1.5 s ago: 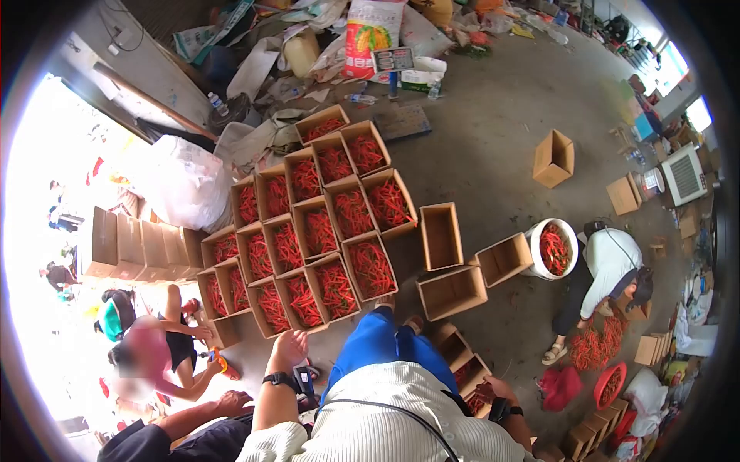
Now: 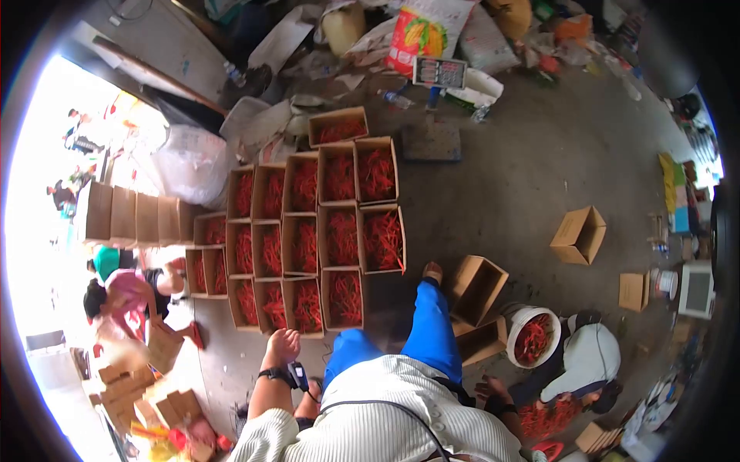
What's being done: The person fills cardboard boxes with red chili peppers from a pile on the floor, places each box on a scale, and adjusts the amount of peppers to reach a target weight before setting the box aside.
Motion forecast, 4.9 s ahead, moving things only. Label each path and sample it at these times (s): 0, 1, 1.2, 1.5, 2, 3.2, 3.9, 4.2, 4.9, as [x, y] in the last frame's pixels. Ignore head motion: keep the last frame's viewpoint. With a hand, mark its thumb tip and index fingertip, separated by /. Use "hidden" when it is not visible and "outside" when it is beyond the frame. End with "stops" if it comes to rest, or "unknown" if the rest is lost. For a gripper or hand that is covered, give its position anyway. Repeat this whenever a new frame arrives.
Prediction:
digital platform scale: [435, 104] [435, 104] [435, 104] [435, 104] [435, 104] [442, 104] [461, 114] [494, 143] [399, 329]
left hand: [282, 327]/[292, 327] [350, 254]/[358, 254] [386, 235]/[396, 231] [439, 169]/[447, 169] [463, 200]/[466, 196] [510, 133]/[510, 133] [485, 117]/[485, 107] [530, 165]/[517, 143] [465, 413]/[434, 377]
right hand: [485, 372]/[482, 374] [534, 222]/[536, 225] [546, 183]/[547, 188] [531, 105]/[532, 108] [452, 59]/[458, 62] [429, 75]/[439, 90] [448, 83]/[463, 100] [488, 102]/[501, 126] [338, 327]/[406, 372]

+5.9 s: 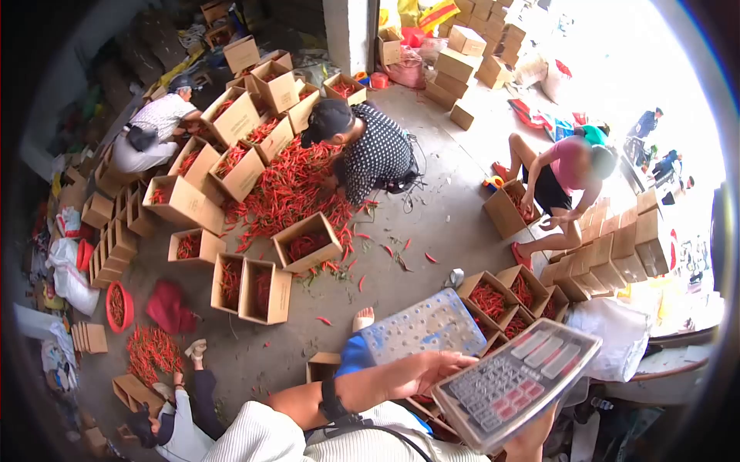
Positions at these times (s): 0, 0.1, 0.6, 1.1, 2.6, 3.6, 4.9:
digital platform scale: [491, 372] [494, 347] [525, 212] [524, 136] [476, 132] [476, 135] [420, 76]
left hand: [458, 362]/[477, 370] [466, 326]/[483, 338] [508, 160]/[520, 184] [506, 102]/[516, 119] [469, 117]/[472, 125] [485, 186]/[491, 201] [415, 90]/[419, 99]
right hand: [556, 388]/[527, 372] [548, 353]/[527, 342] [581, 218]/[554, 205] [568, 131]/[540, 127] [491, 126]/[484, 129] [501, 129]/[492, 142] [471, 75]/[463, 75]

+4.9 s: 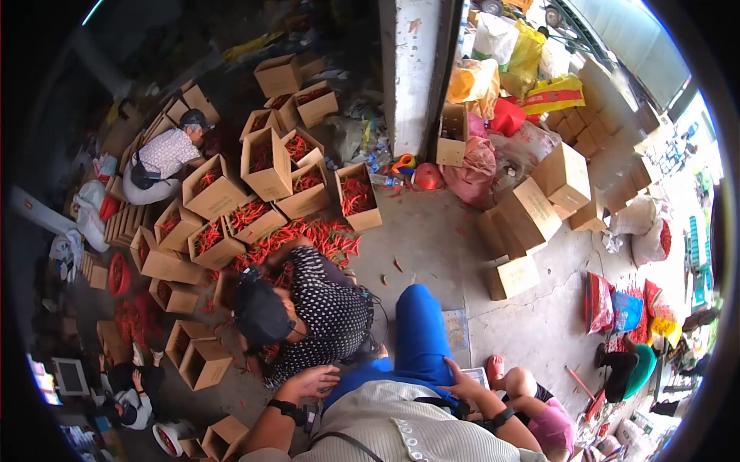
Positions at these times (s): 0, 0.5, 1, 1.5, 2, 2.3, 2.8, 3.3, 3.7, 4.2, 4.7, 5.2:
open cardboard box of chilies: [241, 367] [241, 367] [241, 367] [325, 159] [326, 165] [327, 166] [400, 194] [394, 183] [392, 189] [406, 256] [435, 330] [437, 334]
left hand: [331, 368]/[339, 373] [406, 256]/[409, 271] [411, 208]/[419, 217] [417, 204]/[424, 206] [342, 161]/[346, 174] [357, 170]/[359, 171] [437, 182]/[439, 178] [439, 174]/[438, 173] [443, 180]/[442, 181] [448, 252]/[446, 250] [473, 331]/[474, 330] [470, 326]/[474, 333]
right hand: [437, 390]/[447, 359] [493, 239]/[493, 242] [409, 141]/[410, 145] [344, 137]/[349, 144] [336, 147]/[343, 151] [336, 141]/[341, 143] [397, 161]/[394, 166] [391, 153]/[393, 156] [386, 163]/[392, 162] [407, 239]/[410, 238] [440, 316]/[441, 315] [444, 322]/[447, 320]

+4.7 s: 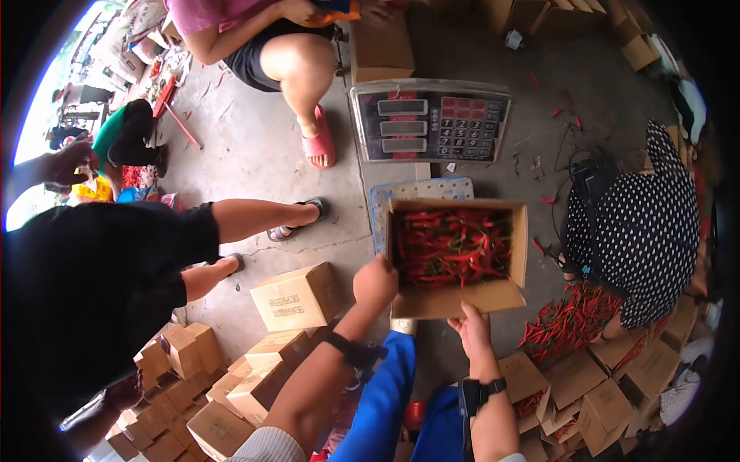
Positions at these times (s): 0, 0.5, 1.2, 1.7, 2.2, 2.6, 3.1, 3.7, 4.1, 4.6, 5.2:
open cardboard box of chilies: [456, 254] [440, 237] [442, 223] [435, 212] [441, 209] stops
second open cardboard box of chilies: [523, 387] [523, 387] [523, 387] [523, 387] [523, 387] [530, 383] [519, 343] [523, 338] [516, 327] stops
left hand: [390, 267]/[385, 264] [389, 267]/[375, 248] [398, 246]/[394, 244] [387, 236]/[388, 232] [345, 222]/[340, 204] [538, 317]/[538, 286] [515, 346]/[506, 328] [512, 332]/[511, 327] [506, 319]/[502, 309] [470, 313]/[474, 309] [480, 313]/[486, 312]
right hand: [465, 301]/[460, 298] [445, 276]/[436, 277] [544, 356]/[546, 350] [508, 239]/[499, 226] [548, 341]/[561, 334] [527, 377]/[525, 382] [528, 351]/[530, 346] [518, 343]/[543, 326] [518, 310]/[528, 300] [510, 318]/[520, 307] [520, 362]/[527, 351]

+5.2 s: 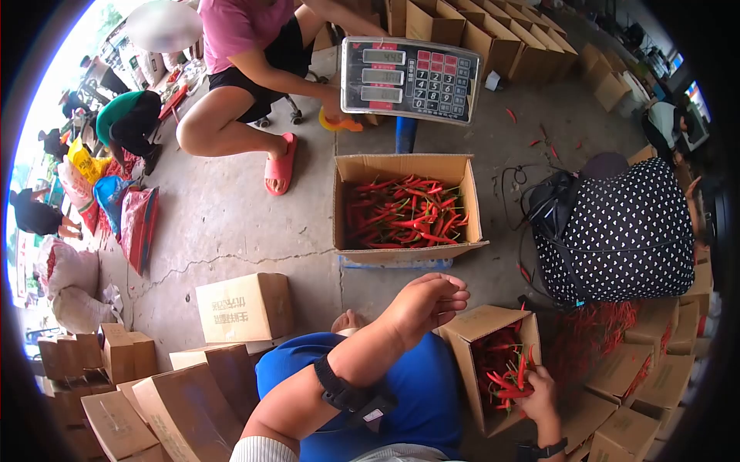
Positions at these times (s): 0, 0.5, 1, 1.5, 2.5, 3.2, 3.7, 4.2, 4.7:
handful of red chilies: [512, 381] [539, 339] [393, 198] hidden hidden hidden hidden hidden hidden
handful of red chilies: hidden hidden hidden hidden hidden hidden [510, 389] [553, 380] [579, 276]
left hand: [451, 281]/[460, 283] [428, 277]/[436, 274] [414, 271]/[415, 267] [452, 287]/[453, 285] [472, 303]/[473, 303] [474, 306]/[475, 306] [469, 300]/[470, 301] [456, 285]/[457, 286] [426, 265]/[426, 264]
right hand: [511, 391]/[519, 372] [532, 355]/[544, 337] [415, 237]/[388, 209] [478, 357]/[509, 330] [479, 368]/[507, 349] [486, 367]/[504, 343] [498, 395]/[510, 376] [564, 386]/[569, 358] [591, 292]/[579, 253]

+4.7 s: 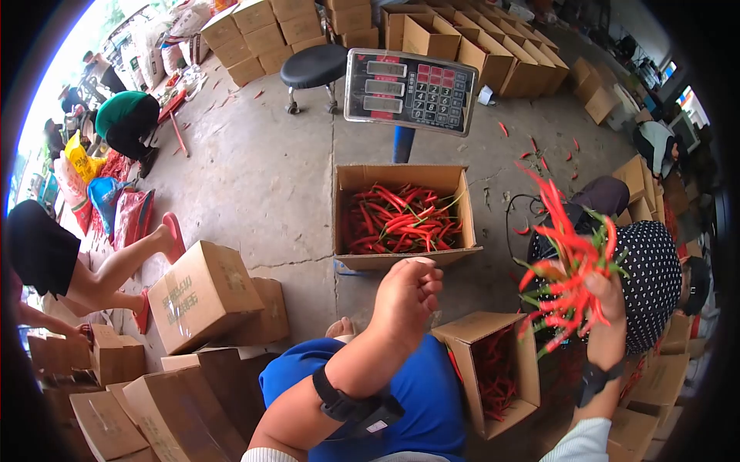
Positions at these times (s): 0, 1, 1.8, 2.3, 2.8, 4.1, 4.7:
handful of red chilies: [571, 271] [403, 207] hidden hidden hidden hidden hidden
single red chili: hidden [437, 309] [437, 309] [455, 314] [472, 319] hidden hidden
left hand: [426, 262]/[426, 262] [348, 216]/[354, 212] [393, 233]/[403, 235] [363, 265]/[368, 262] [393, 259]/[404, 257] [465, 265]/[469, 266] [433, 253]/[438, 251]
right hand: [584, 284]/[570, 250] [453, 205]/[453, 207] [493, 282]/[499, 272] [433, 317]/[430, 310] [474, 327]/[473, 316] [480, 385]/[490, 374] [522, 404]/[532, 385]

